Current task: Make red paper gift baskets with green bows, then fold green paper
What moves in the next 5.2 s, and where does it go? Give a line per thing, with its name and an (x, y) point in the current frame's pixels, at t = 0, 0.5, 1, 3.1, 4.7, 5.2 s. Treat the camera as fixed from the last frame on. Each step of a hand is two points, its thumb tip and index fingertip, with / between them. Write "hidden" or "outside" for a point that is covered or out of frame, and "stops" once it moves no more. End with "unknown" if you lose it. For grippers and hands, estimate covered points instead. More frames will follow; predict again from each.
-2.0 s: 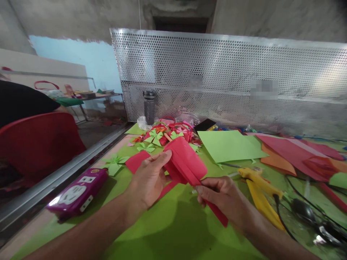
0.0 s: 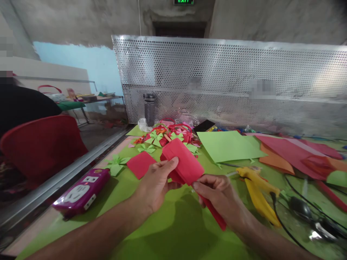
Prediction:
red paper sheet: (182, 160) (183, 160) (175, 152) (167, 124) (165, 135) (169, 139)
long red paper strip: (210, 206) (212, 207) (188, 178) (169, 184) stops
large light green paper sheet: (228, 146) (228, 146) (228, 146) (228, 146) (242, 131) (246, 133)
short red paper strip: hidden hidden hidden (194, 137) (190, 152) (194, 156)
left hand: (182, 158)/(182, 167) (196, 177)/(192, 182) (186, 167)/(182, 169) (180, 133)/(175, 133) (177, 146)/(174, 145) (181, 149)/(178, 149)
right hand: (192, 183)/(195, 196) (194, 184)/(197, 197) (193, 183)/(196, 195) (194, 185)/(196, 187) (201, 146)/(200, 143) unknown

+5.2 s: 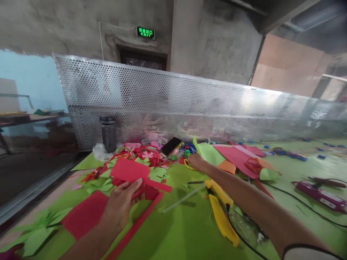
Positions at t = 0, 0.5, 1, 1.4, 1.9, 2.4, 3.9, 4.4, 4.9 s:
red paper sheet: (130, 172) (127, 170) (108, 167) (99, 149) (116, 143) (123, 142) (125, 148) (127, 148) (131, 150)
scissors with yellow and red handles: hidden (187, 165) (182, 172) (168, 205) (152, 199) (158, 190) (157, 190) (164, 184) (167, 181)
short red paper strip: (160, 186) (157, 184) (147, 169) (145, 147) (166, 143) (169, 145) (169, 147) (168, 148) hidden
left hand: (145, 180)/(141, 181) (142, 179)/(138, 180) (127, 169)/(125, 171) (122, 151)/(118, 155) (144, 143)/(136, 151) (147, 145)/(144, 151) (147, 149)/(143, 155) (148, 151)/(143, 157) (149, 156)/(144, 160)

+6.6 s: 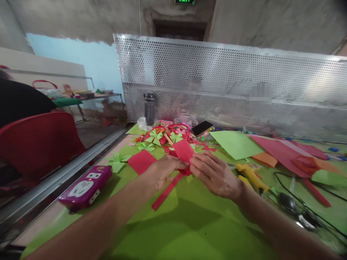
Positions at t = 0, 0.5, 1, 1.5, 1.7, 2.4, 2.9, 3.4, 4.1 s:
red paper sheet: (183, 151) (191, 151) (192, 177) (189, 184) (188, 186) (189, 188) (189, 186) stops
right hand: (196, 171)/(190, 169) (204, 155)/(199, 159) (201, 163)/(197, 169) (200, 167)/(197, 173) (201, 165)/(198, 170) (201, 168)/(202, 176) (201, 167)/(202, 176) (210, 172)/(203, 176) (210, 169)/(202, 172)

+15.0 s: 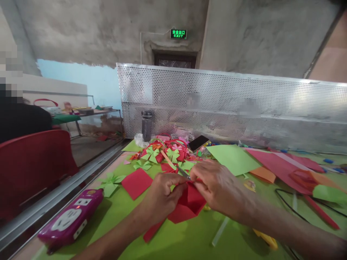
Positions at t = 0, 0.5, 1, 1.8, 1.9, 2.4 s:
left hand: (183, 185)/(193, 190) (180, 189)/(190, 197) (181, 188)/(191, 198) unknown
right hand: (200, 180)/(196, 188) (202, 185)/(196, 193) (203, 183)/(199, 194) (196, 178)/(195, 189) (197, 179)/(197, 190) (191, 177)/(195, 190)

